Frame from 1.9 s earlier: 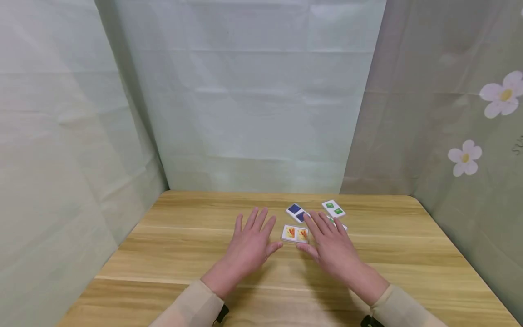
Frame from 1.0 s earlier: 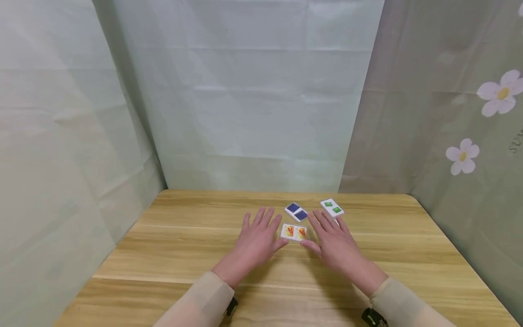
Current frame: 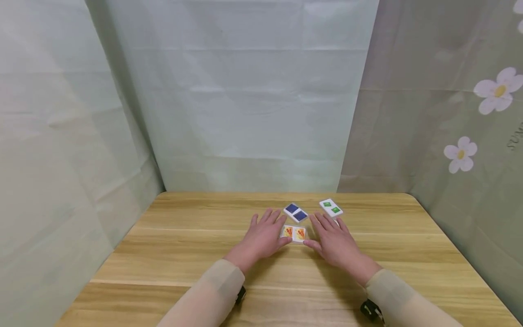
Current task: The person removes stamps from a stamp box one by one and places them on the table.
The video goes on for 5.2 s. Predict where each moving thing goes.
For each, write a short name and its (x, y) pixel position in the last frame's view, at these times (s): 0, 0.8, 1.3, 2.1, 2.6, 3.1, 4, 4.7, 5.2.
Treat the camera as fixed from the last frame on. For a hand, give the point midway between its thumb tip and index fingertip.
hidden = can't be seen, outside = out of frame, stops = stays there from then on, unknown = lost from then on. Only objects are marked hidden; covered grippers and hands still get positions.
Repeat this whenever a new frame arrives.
white stamp box base: (294, 233) (294, 233) (296, 234) (294, 239) (293, 243) (291, 248) (286, 254) stops
clear plastic lid: (294, 233) (294, 233) (296, 233) (294, 238) (293, 242) (291, 247) (286, 253) stops
yellow and red stamp: (301, 233) (301, 233) (301, 233) (299, 238) (298, 242) (296, 247) (291, 252) stops
yellow and red stamp: (288, 232) (288, 232) (289, 233) (289, 238) (288, 242) (284, 247) (279, 252) stops
left hand: (280, 228) (282, 231) (285, 235) (284, 240) (281, 245) (278, 251) (273, 256) stops
right hand: (300, 229) (298, 233) (294, 237) (292, 243) (291, 249) (289, 253) (285, 259) stops

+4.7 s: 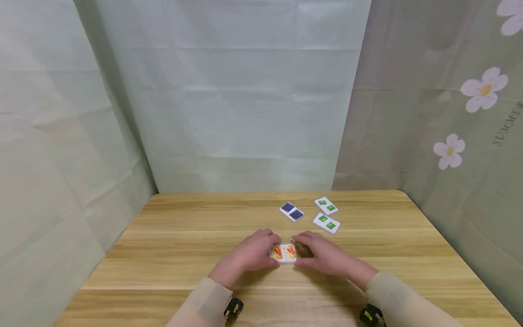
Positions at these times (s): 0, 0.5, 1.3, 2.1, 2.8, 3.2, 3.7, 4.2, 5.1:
clear plastic lid: (284, 253) (283, 253) (283, 252) (283, 250) (282, 248) (272, 242) (263, 232) (256, 225) (249, 217)
left hand: (271, 257) (270, 257) (271, 257) (271, 253) (269, 250) (260, 242) (249, 230) (243, 222) (234, 218)

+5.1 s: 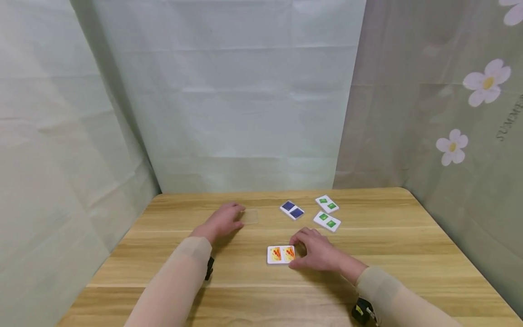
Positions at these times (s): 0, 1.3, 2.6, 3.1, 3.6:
left hand: (234, 217) (234, 216) (267, 253) (266, 259) (266, 258)
right hand: (281, 258) (281, 258) (280, 257) (280, 258) (289, 238)

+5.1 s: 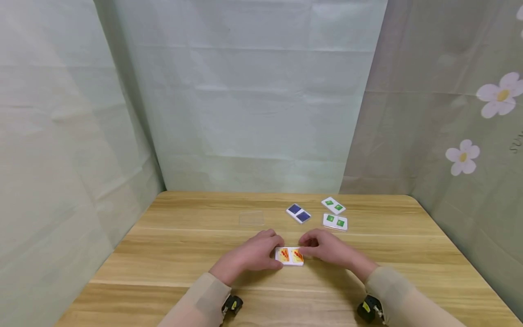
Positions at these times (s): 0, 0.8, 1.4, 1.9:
yellow and red stamp: (298, 256) (298, 255) (299, 254) (305, 247)
right hand: (290, 250) (290, 254) (292, 251) (299, 244)

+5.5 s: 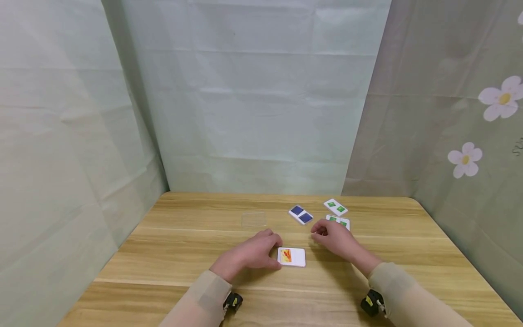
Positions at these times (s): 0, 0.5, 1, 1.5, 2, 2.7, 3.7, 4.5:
yellow and red stamp: (287, 256) (287, 256) (287, 256) (287, 256) (288, 256) (289, 254) (295, 245) (315, 237)
right hand: (304, 236) (290, 243) (282, 248) (279, 252) (279, 253) (280, 253) (289, 242) (308, 235)

